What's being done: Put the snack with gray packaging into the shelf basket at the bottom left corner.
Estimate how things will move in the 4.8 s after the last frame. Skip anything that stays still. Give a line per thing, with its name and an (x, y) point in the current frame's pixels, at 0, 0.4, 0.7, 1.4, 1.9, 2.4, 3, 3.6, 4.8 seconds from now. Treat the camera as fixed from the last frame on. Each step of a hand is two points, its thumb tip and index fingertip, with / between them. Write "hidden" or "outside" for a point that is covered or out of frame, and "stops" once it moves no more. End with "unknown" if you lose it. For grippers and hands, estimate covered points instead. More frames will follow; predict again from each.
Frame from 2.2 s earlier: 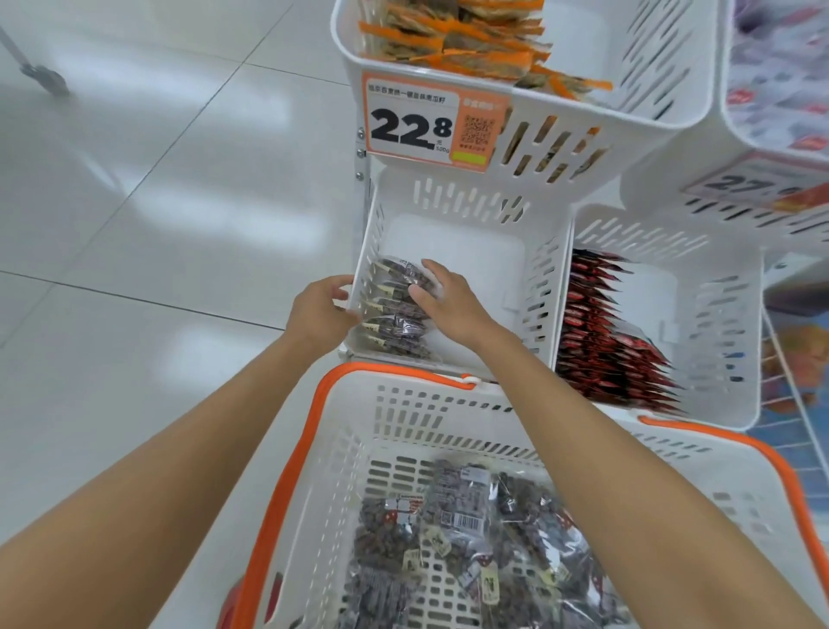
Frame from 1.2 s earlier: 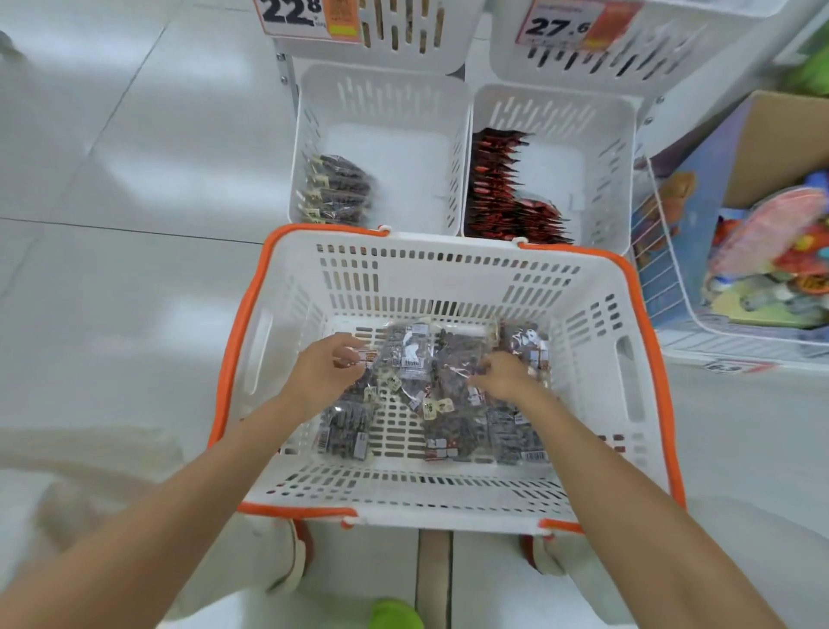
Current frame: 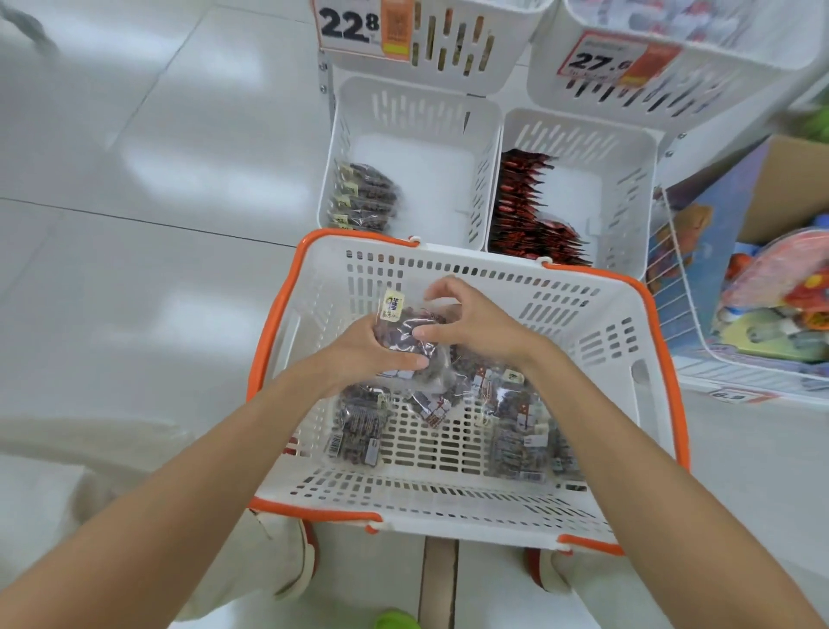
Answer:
gray snack packet: (407, 344) (395, 239) (398, 155) (364, 170) (371, 161) stops
gray snack packet: (417, 331) (406, 233) (413, 146) (370, 156) (375, 154) (375, 145) stops
gray snack packet: (422, 356) (422, 356) (422, 356) (422, 356) (422, 356) (422, 356) (421, 353) (391, 343) (395, 327)
gray snack packet: (434, 399) (434, 399) (434, 399) (434, 399) (434, 399) (434, 399) (434, 399) (434, 399) (406, 310)
left hand: (434, 357)/(412, 330) (412, 263)/(391, 195) (344, 185)/(303, 156) (332, 182)/(342, 186) (331, 182)/(341, 186) (343, 183)/(340, 166) (369, 351)/(364, 336) (387, 372)/(367, 349) (409, 338)/(403, 285)
right hand: (413, 333)/(417, 303) (410, 246)/(398, 205) (402, 165)/(406, 127) (366, 161)/(374, 145) (370, 145)/(376, 143) (414, 178)/(414, 160) (441, 379)/(427, 346) (434, 354)/(435, 348) (400, 340)/(415, 281)

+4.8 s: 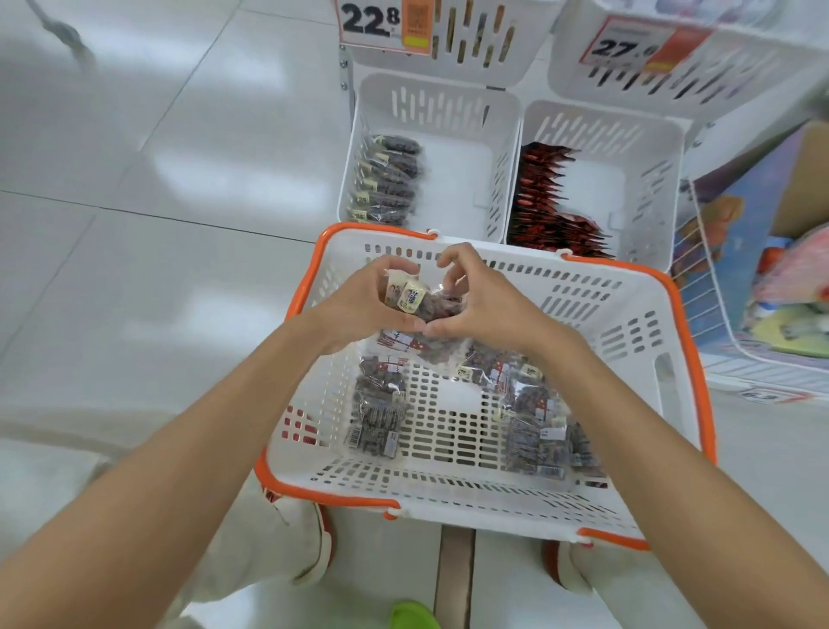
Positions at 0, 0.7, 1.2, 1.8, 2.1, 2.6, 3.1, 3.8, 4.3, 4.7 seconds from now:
gray snack packet: (414, 318) (424, 148) (404, 127) (402, 131) (400, 126) stops
gray snack packet: (425, 302) (430, 140) (407, 122) stops
gray snack packet: (381, 377) (381, 377) (381, 377) (381, 377) (381, 377) (381, 377) (384, 380) (390, 325) (408, 332) (396, 317)
gray snack packet: (376, 425) (376, 425) (376, 425) (376, 425) (376, 425) (376, 425) (376, 425) (380, 427) (419, 317) (436, 323)
left hand: (428, 328)/(422, 277) (380, 180)/(330, 134) (395, 186)/(357, 134) (392, 188)/(355, 134) (391, 190)/(355, 134) (383, 217)/(376, 189) (378, 327)/(372, 293) (379, 309)/(375, 309) (402, 295)/(405, 308) (430, 333)/(416, 298)
right hand: (419, 331)/(434, 272) (424, 159)/(429, 128) (395, 134)/(414, 109) (392, 133)/(406, 111) (387, 145)/(405, 108) (443, 238)/(439, 221) (398, 377)/(406, 374) (381, 431)/(397, 418) (413, 348)/(413, 305) (444, 296)/(480, 271)

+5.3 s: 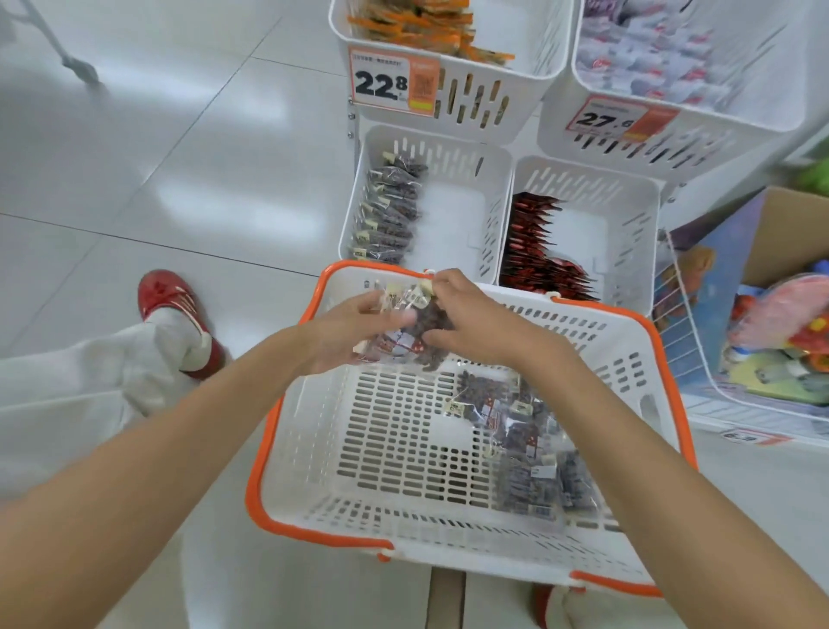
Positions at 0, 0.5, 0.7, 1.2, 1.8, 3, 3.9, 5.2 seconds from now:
gray snack packet: (395, 332) (452, 221) (447, 223) (445, 278) (440, 277) stops
gray snack packet: (417, 319) (462, 207) (455, 215) (441, 256) (432, 260) (439, 263) stops
gray snack packet: (546, 395) (546, 395) (546, 395) (546, 395) (546, 395) (532, 403) (383, 378) (456, 220)
gray snack packet: (481, 398) (481, 398) (481, 398) (481, 398) (481, 398) (481, 398) (448, 424) (459, 203)
left hand: (421, 316)/(413, 315) (421, 210)/(405, 192) (381, 237)/(366, 205) (385, 272)/(355, 199) (383, 266)/(356, 202) (420, 405)/(425, 396) (382, 389)/(379, 370) (379, 250)/(343, 196)
right hand: (421, 334)/(429, 297) (449, 229)/(470, 227) (448, 235)/(460, 208) (428, 270)/(428, 250) (424, 263)/(423, 246) (536, 414)/(546, 398) (445, 431)/(461, 408) (469, 227)/(471, 200)

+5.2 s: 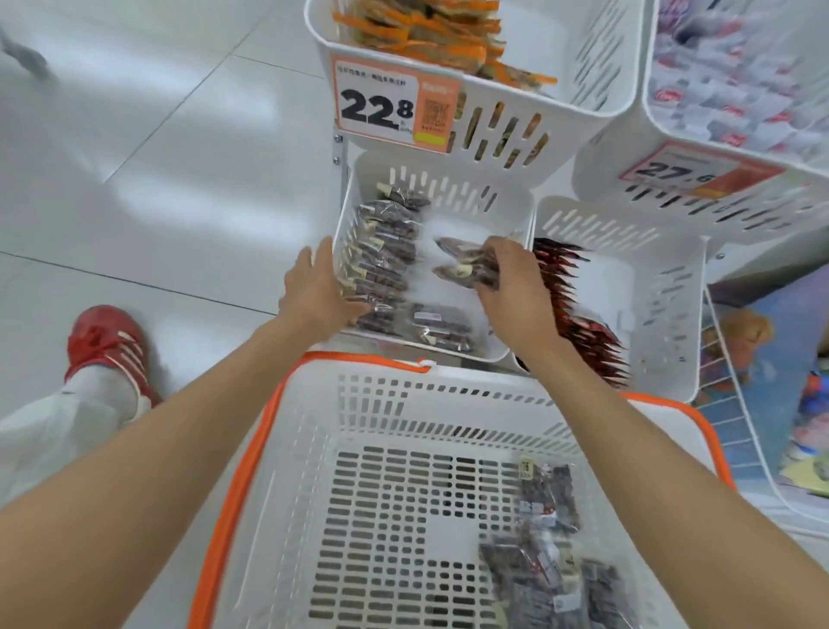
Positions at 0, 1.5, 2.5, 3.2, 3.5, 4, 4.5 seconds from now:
gray snack packet: (465, 274) (449, 307) stops
gray snack packet: (469, 253) (446, 289) stops
gray snack packet: (544, 599) (544, 599) (438, 499) (387, 463) (390, 412) (413, 448) (489, 272)
gray snack packet: (514, 560) (514, 560) (514, 560) (489, 546) (508, 446) (443, 465) (509, 258)
left hand: (368, 306)/(325, 237) (439, 364)/(445, 331) (494, 583)/(486, 543) (392, 519)/(399, 494) (384, 466)/(390, 454) (424, 512)/(409, 428) (413, 300)/(393, 239)
right hand: (481, 284)/(485, 250) (544, 375)/(529, 360) (538, 485)/(503, 493) (491, 559)/(499, 533) (522, 458)/(532, 462) (443, 486)/(478, 370) (499, 289)/(517, 248)

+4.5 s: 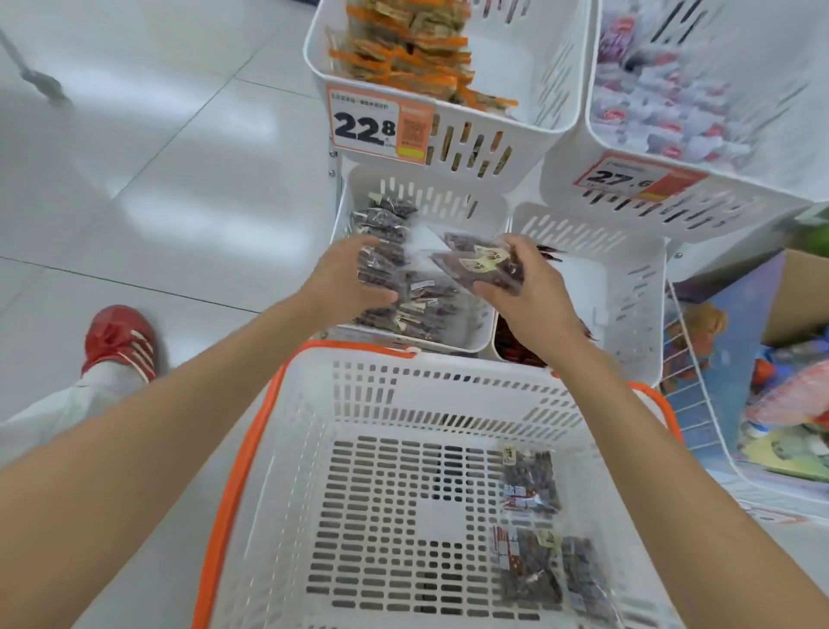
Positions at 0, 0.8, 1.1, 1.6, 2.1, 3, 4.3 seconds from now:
gray snack packet: (469, 270) (425, 278) (428, 284) (436, 274) stops
gray snack packet: (482, 254) (428, 258) stops
gray snack packet: (530, 479) (530, 479) (530, 479) (530, 479) (500, 470) (402, 474) (463, 262)
gray snack packet: (527, 565) (527, 565) (527, 565) (527, 565) (527, 565) (481, 530) (471, 239)
left hand: (399, 294)/(382, 240) (372, 305)/(334, 221) (370, 304)/(334, 223) (415, 327)/(415, 314) (390, 479)/(393, 463) (408, 484)/(400, 472) (370, 286)/(357, 237)
right hand: (474, 281)/(489, 246) (420, 274)/(431, 244) (417, 299)/(453, 258) (498, 336)/(494, 312) (500, 478)/(509, 471) (497, 547)/(495, 528) (474, 272)/(483, 235)

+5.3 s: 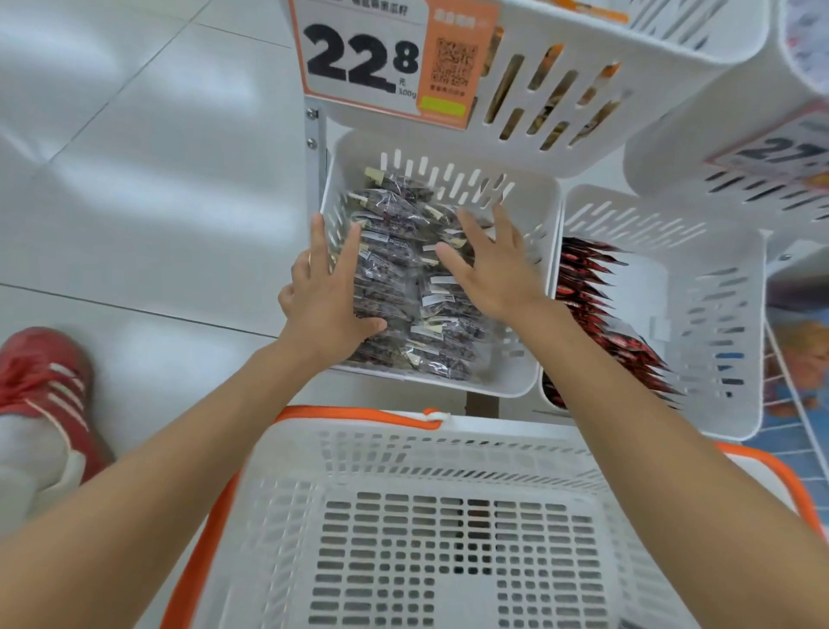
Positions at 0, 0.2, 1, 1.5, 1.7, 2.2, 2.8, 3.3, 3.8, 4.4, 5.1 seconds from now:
gray snack packet: outside outside outside outside outside (468, 611) (517, 583) (528, 240) (497, 215) (543, 289) (506, 335)
left hand: (382, 321)/(355, 222) (382, 322)/(355, 223) (459, 483)/(458, 440) outside/(474, 600) outside/(510, 593) (444, 573)/(445, 557) (464, 559)/(474, 475) (368, 311)/(316, 219) (335, 316)/(321, 215) stops
right hand: (443, 246)/(461, 212) (444, 232)/(443, 214) (597, 525)/(576, 485) outside/(599, 624) (543, 607)/(529, 585) (509, 562)/(509, 485) (511, 552)/(489, 497) (538, 256)/(531, 218) (519, 235)/(515, 206) (563, 300)/(577, 297) (503, 362)/(517, 362)

